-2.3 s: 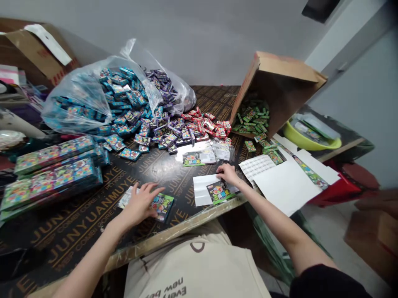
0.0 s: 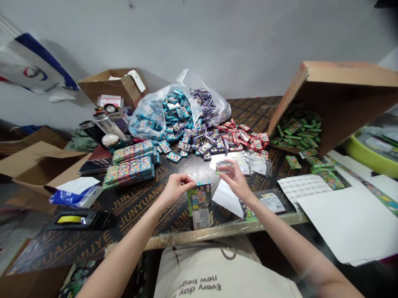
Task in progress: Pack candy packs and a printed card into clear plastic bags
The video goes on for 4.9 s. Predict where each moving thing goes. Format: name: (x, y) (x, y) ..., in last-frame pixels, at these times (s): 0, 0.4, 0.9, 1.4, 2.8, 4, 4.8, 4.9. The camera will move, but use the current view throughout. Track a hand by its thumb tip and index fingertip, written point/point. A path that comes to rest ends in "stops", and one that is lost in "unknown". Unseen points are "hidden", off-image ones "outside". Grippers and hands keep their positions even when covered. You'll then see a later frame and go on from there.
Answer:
clear bag with green printed card: hidden hidden hidden hidden (193, 192) (197, 207) (204, 192) (204, 191)
white sticker sheet: (227, 197) (233, 191) stops
left hand: (197, 184)/(195, 187) (198, 191)/(197, 191) (196, 189)/(196, 191) (199, 190)/(195, 191) (196, 185)/(203, 178) (199, 195)/(203, 192) (201, 197)/(202, 190) (201, 195)/(201, 188)
right hand: (223, 176)/(226, 163) (209, 185)/(208, 176) (200, 183)/(204, 183) (196, 187)/(201, 185) (198, 199)/(191, 187) (204, 184)/(206, 163) (208, 201)/(203, 191) (209, 199)/(205, 189)

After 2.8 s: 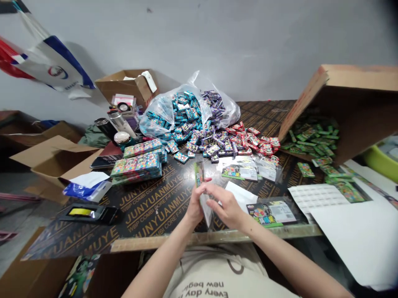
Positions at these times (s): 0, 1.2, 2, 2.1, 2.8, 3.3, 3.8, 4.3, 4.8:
clear bag with green printed card: (203, 195) (204, 210) (211, 195) (211, 194) (218, 206) (221, 208) (223, 211) (189, 194) (189, 202)
white sticker sheet: (241, 197) (241, 197) (241, 197) (241, 197) (241, 197) (241, 197) (241, 197) (239, 196) (228, 183)
left hand: (204, 187)/(210, 180) (208, 197)/(211, 194) (209, 200)/(210, 192) (209, 198)/(208, 191) (209, 185)/(211, 182) (215, 192)/(214, 190) (219, 200)/(220, 199) (171, 188)/(167, 186) (217, 191)/(215, 195)
right hand: (207, 202)/(200, 188) (213, 186)/(216, 165) (215, 204)/(210, 194) (216, 202)/(213, 191) (225, 182)/(220, 184) (228, 188)/(224, 185) (231, 196)/(227, 194) (244, 193)/(248, 191) (236, 196)/(228, 190)

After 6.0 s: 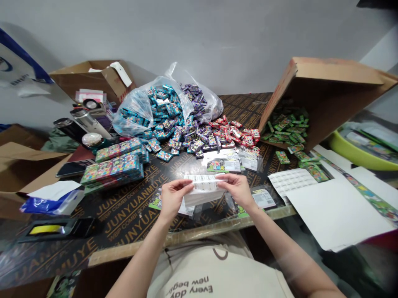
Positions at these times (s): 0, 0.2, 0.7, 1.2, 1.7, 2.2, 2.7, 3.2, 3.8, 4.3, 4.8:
clear bag with green printed card: (173, 204) (173, 204) (173, 204) (173, 204) (173, 204) (173, 204) (173, 204) (152, 205) (158, 196) (162, 201) (151, 204)
white sticker sheet: (204, 188) (204, 191) (219, 211) (217, 203) (227, 198) (232, 200) stops
spare bagged printed card: (256, 201) (256, 201) (256, 201) (251, 202) (247, 192) (242, 188) stops
blue candy pack: hidden hidden hidden hidden hidden (165, 154) (187, 173) (190, 179) (183, 186) hidden hidden
purple candy pack: hidden hidden hidden hidden hidden hidden (198, 154) (198, 154) (198, 154) (198, 153) (190, 182)
left hand: (194, 186)/(192, 183) (193, 184)/(191, 184) (210, 197)/(207, 196) (206, 188)/(204, 190) (220, 182)/(219, 183) (173, 156)/(167, 150) (191, 189)/(186, 178) (174, 206)/(169, 182) (178, 201)/(171, 174) (180, 204)/(175, 180) (190, 184)/(192, 184)
right hand: (218, 184)/(217, 180) (219, 181)/(220, 184) (222, 193)/(223, 193) (245, 199)/(248, 190) (241, 179)/(242, 180) (227, 179)/(228, 169) (190, 186)/(191, 167) (193, 187)/(191, 167) (186, 199)/(186, 172) (199, 158)/(200, 146) (197, 187)/(194, 164)

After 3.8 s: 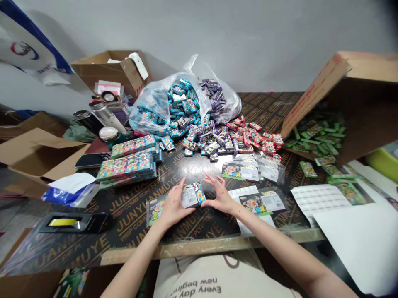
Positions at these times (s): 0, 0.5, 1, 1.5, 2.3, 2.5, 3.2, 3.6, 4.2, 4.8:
clear bag with green printed card: (174, 204) (177, 207) (166, 211) (174, 206) (188, 205) (188, 204) (182, 210) (187, 206) (198, 199) (190, 208)
purple candy pack: (214, 157) (214, 155) (207, 189) (209, 190) hidden hidden hidden hidden hidden hidden
red candy pack: hidden hidden hidden hidden (247, 149) (247, 149) (213, 192) (218, 190) hidden hidden
green candy pack: (308, 169) (308, 169) (308, 169) (308, 169) (308, 169) (308, 169) (308, 169) (308, 169) (308, 169) (232, 196)
left hand: (193, 208)/(187, 179) (193, 210)/(190, 184) (209, 194)/(209, 192) (187, 212)/(185, 182) (197, 208)/(196, 182) (198, 208)/(197, 184) (213, 187)/(217, 184) (197, 213)/(196, 184) (204, 204)/(201, 179) (230, 204)/(226, 190)
right hand: (202, 208)/(203, 178) (215, 161)/(218, 148) (216, 198)/(214, 171) (214, 201)/(209, 181) (240, 152)/(252, 142) (244, 151)/(256, 139) (216, 207)/(216, 176) (218, 206)/(217, 179) (251, 172)/(257, 158) (246, 185)/(244, 190)

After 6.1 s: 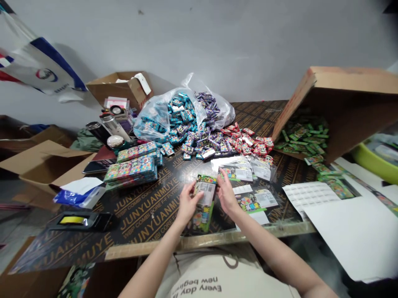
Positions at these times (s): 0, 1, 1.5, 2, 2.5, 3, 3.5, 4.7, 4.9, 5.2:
clear bag with green printed card: (203, 204) (214, 210) (219, 210) (217, 210) (218, 209) (214, 212) (214, 211) (177, 216) (196, 206) (203, 211)
left hand: (203, 193)/(197, 181) (207, 187)/(205, 185) (213, 192)/(215, 191) (213, 190)/(217, 188) (213, 190)/(209, 191) (208, 192)/(207, 193) (213, 193)/(212, 192) (199, 224)/(202, 206) (198, 191)/(200, 181) (200, 191)/(201, 188)
right hand: (220, 177)/(222, 168) (218, 184)/(217, 182) (224, 190)/(219, 190) (240, 186)/(241, 186) (244, 180)/(244, 181) (211, 188)/(210, 176) (211, 185)/(209, 173) (229, 185)/(229, 187) (229, 176)/(231, 178) (217, 179)/(218, 163)

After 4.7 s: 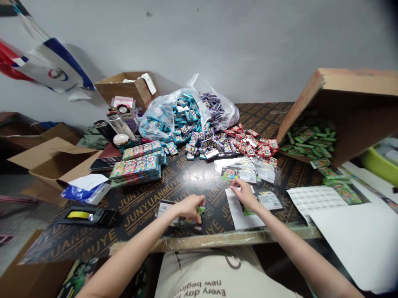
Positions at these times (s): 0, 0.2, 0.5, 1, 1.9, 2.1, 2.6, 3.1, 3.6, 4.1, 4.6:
clear bag with green printed card: (180, 214) (201, 205) (208, 210) (208, 213) (208, 214) (208, 213) (180, 191) (146, 194) stops
clear bag with green printed card: (238, 175) (238, 175) (238, 175) (238, 175) (238, 175) (238, 175) (237, 172) (231, 158) (206, 211) (200, 218) (205, 213)
left hand: (202, 223)/(205, 206) (202, 190)/(204, 180) (204, 190)/(205, 188) (206, 191)/(203, 192) (204, 195)/(204, 196) (208, 195)/(202, 197) (181, 199)/(180, 188) (186, 192)/(180, 179) (209, 203)/(216, 203) (209, 201)/(213, 198) (200, 192)/(195, 204)
right hand: (233, 186)/(233, 187) (234, 176)/(236, 178) (222, 179)/(223, 163) (216, 187)/(219, 166) (207, 191)/(204, 162) (209, 189)/(203, 162) (233, 177)/(238, 164) (237, 160)/(239, 160) (212, 197)/(218, 179) (210, 201)/(208, 185) (210, 192)/(208, 187)

